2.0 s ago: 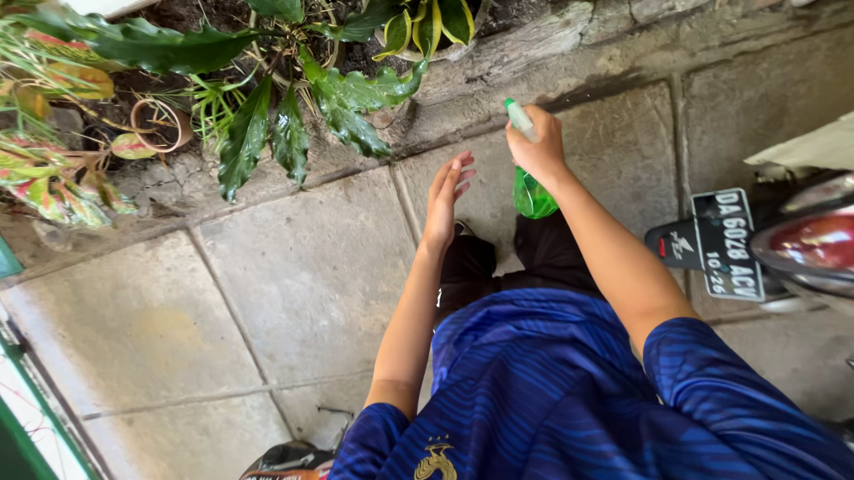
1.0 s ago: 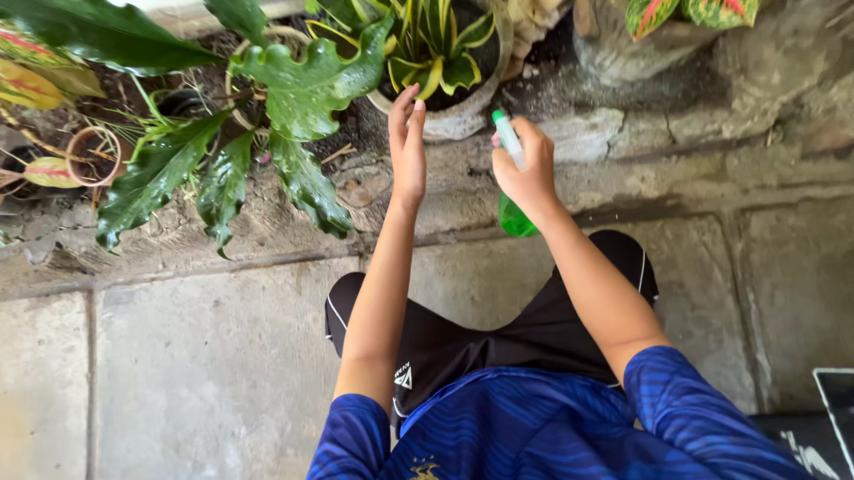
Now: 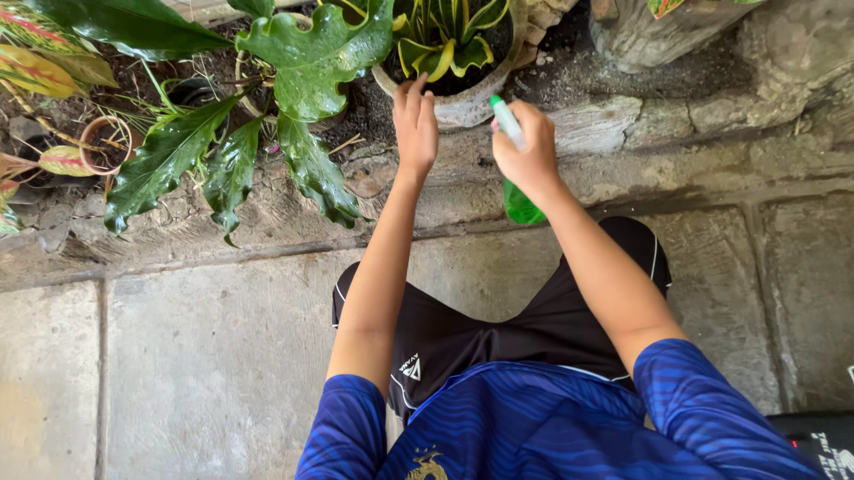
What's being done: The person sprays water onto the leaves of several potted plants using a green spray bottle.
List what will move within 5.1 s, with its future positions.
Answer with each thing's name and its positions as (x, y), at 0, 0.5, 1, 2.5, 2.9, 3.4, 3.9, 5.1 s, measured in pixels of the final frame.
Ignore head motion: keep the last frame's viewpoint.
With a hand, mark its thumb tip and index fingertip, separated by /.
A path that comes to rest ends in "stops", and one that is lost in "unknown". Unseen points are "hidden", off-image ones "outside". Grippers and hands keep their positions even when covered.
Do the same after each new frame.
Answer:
green spray bottle: (519, 176) (505, 202) (502, 207) (489, 190) (459, 188) (391, 204) (345, 219) (344, 220)
left hand: (427, 96)/(423, 76) (410, 99)/(407, 77) (434, 118)/(423, 79) (417, 139)/(397, 99) (372, 108)/(301, 102) (222, 145)/(222, 137) (193, 201)/(194, 193) (200, 217)/(205, 207)
right hand: (502, 134)/(497, 132) (490, 169)/(488, 166) (493, 175)/(487, 168) (474, 157)/(466, 152) (445, 164)/(435, 158) (363, 182)/(351, 182) (308, 201)/(303, 205) (308, 204)/(304, 214)

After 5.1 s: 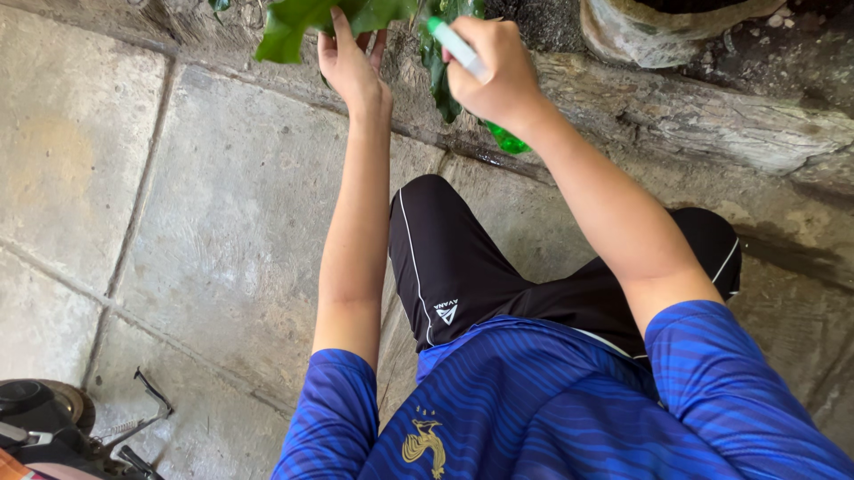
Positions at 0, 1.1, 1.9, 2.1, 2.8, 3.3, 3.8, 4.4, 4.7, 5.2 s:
green spray bottle: (486, 96) (514, 77) (575, 159) (584, 173) (523, 139) (512, 142) (514, 136) (546, 178) (539, 184) (533, 182)
left hand: (334, 15)/(340, 8) (331, 12)/(337, 5) (531, 62)/(496, 22) (499, 100)/(459, 57) (396, 41)/(410, 51) (391, 53)/(403, 58) (402, 55)/(413, 60) (453, 112)/(436, 103) (466, 134)/(451, 122) (428, 130)/(427, 124)
right hand: (459, 58)/(449, 67) outside/(480, 13) (568, 119)/(558, 115) (575, 135)/(565, 127) (491, 122)/(485, 111) (488, 113)/(481, 109) (498, 97)/(489, 90) (516, 159)/(507, 153) (503, 173)/(497, 168) (497, 163)/(495, 155)

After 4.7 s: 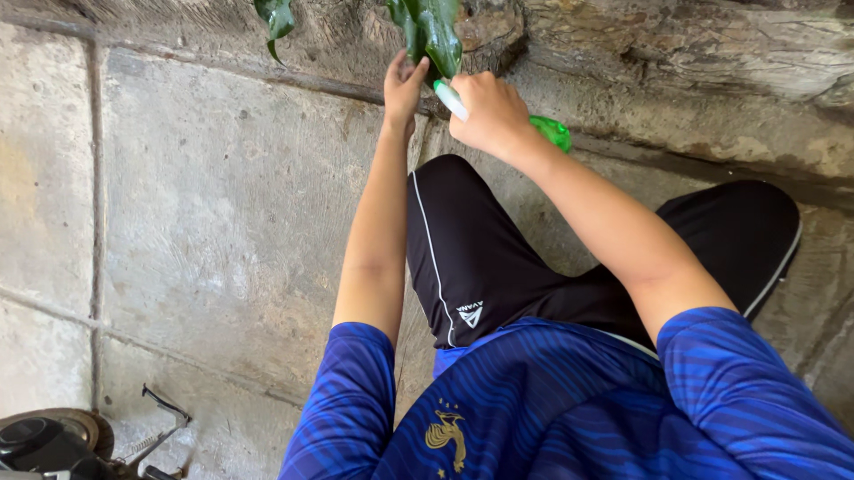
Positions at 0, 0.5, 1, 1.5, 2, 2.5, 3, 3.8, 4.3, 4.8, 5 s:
green spray bottle: (507, 117) (500, 116) (506, 114) (583, 193) (594, 207) (586, 228) (549, 246) (767, 397) outside outside outside
left hand: (424, 63)/(406, 50) (380, 63)/(378, 56) (392, 55)/(388, 54) (626, 110)/(620, 117) (629, 137)/(639, 136) (551, 87)/(572, 93) (565, 154)/(592, 162) (733, 112)/(711, 169) (743, 113)/(687, 140) outside outside
right hand: (466, 109)/(459, 104) (458, 98)/(455, 89) (487, 73)/(477, 70) (603, 165)/(599, 122) (613, 177)/(614, 145) (602, 180)/(598, 179) (563, 199)/(561, 179) (811, 269)/(795, 239) outside outside outside

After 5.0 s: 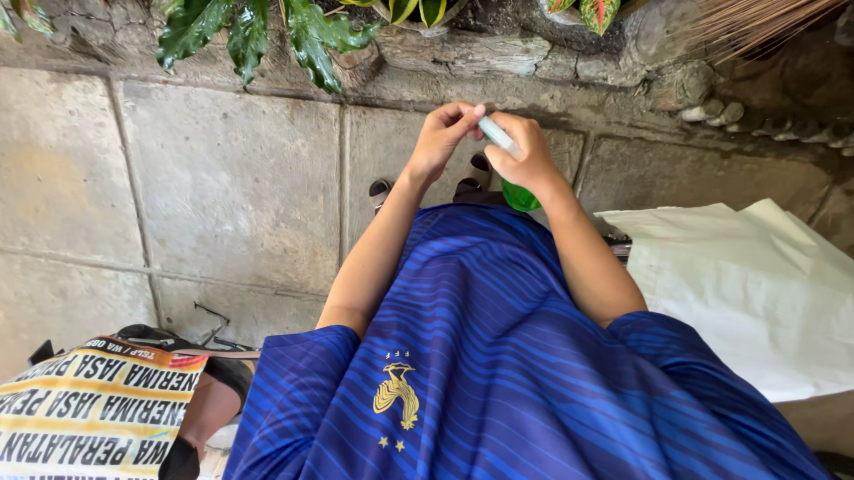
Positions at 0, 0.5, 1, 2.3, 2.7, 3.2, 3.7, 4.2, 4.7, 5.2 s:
green spray bottle: (514, 169) (516, 169) (516, 170) (517, 171) (518, 171) (522, 173) (525, 171) (523, 169) (522, 168) (534, 161)
left hand: (479, 110)/(482, 121) (467, 88)/(479, 105) (435, 94)/(450, 106) (430, 103)/(444, 114) (431, 103)/(444, 115) (432, 103)/(444, 115) (432, 104)/(444, 115) (436, 104)/(448, 117) (439, 105)/(452, 118) (441, 110)/(455, 118)
right hand: (492, 145)/(481, 134) (500, 130)/(498, 124) (500, 132)/(499, 133) (506, 136)/(503, 135) (511, 137)/(507, 134) (514, 134)/(510, 134) (519, 133)/(514, 132) (517, 133)/(512, 132) (508, 135)/(505, 133) (516, 127)/(513, 125)

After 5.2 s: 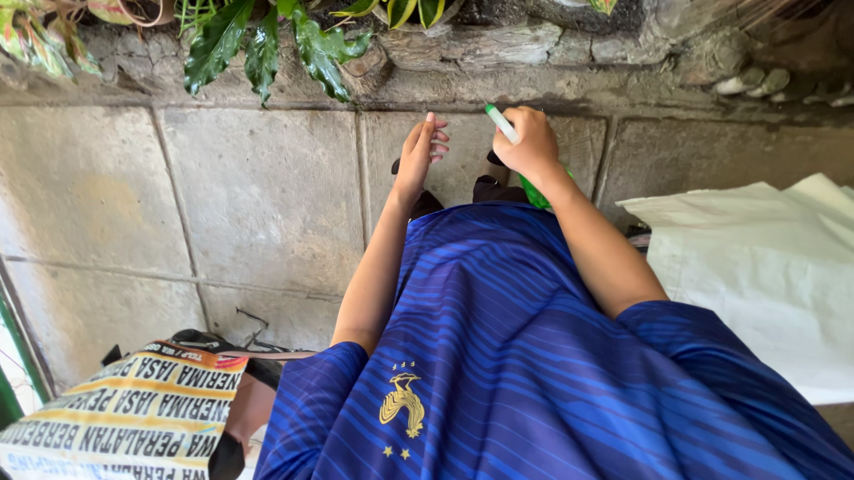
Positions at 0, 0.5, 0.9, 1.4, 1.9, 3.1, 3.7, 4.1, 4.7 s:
green spray bottle: (524, 163) (518, 155) (495, 136) (471, 116) (473, 106) (475, 132) (465, 136) (466, 137) (480, 137)
left hand: (428, 119)/(445, 126) (422, 114)/(440, 119) (400, 95)/(420, 102) (375, 70)/(397, 80) (367, 67)/(391, 78) (373, 68)/(397, 79) (374, 69)/(399, 80) stops
right hand: (502, 130)/(500, 129) (495, 123)/(492, 122) (468, 98)/(468, 100) (442, 78)/(440, 77) (445, 65)/(442, 63) (449, 83)/(449, 86) (440, 104)/(435, 101) (438, 106)/(433, 104) (453, 96)/(454, 96)

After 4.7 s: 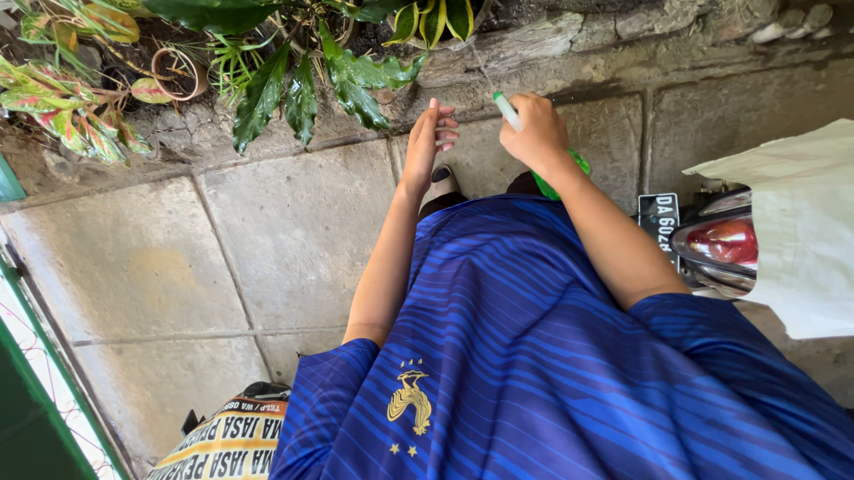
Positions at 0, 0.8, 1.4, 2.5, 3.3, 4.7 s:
green spray bottle: (542, 152) (537, 146) (535, 145) (582, 153) (639, 155) (651, 161)
left hand: (432, 105)/(454, 111) (470, 117)/(472, 100) (534, 182)/(545, 136) (559, 183)/(572, 118) (596, 110)/(588, 95) (592, 98)/(588, 88)
right hand: (509, 118)/(509, 118) (527, 110)/(523, 97) (520, 131)/(532, 114) (582, 124)/(587, 101) (632, 124)/(628, 121) (645, 133)/(639, 130)

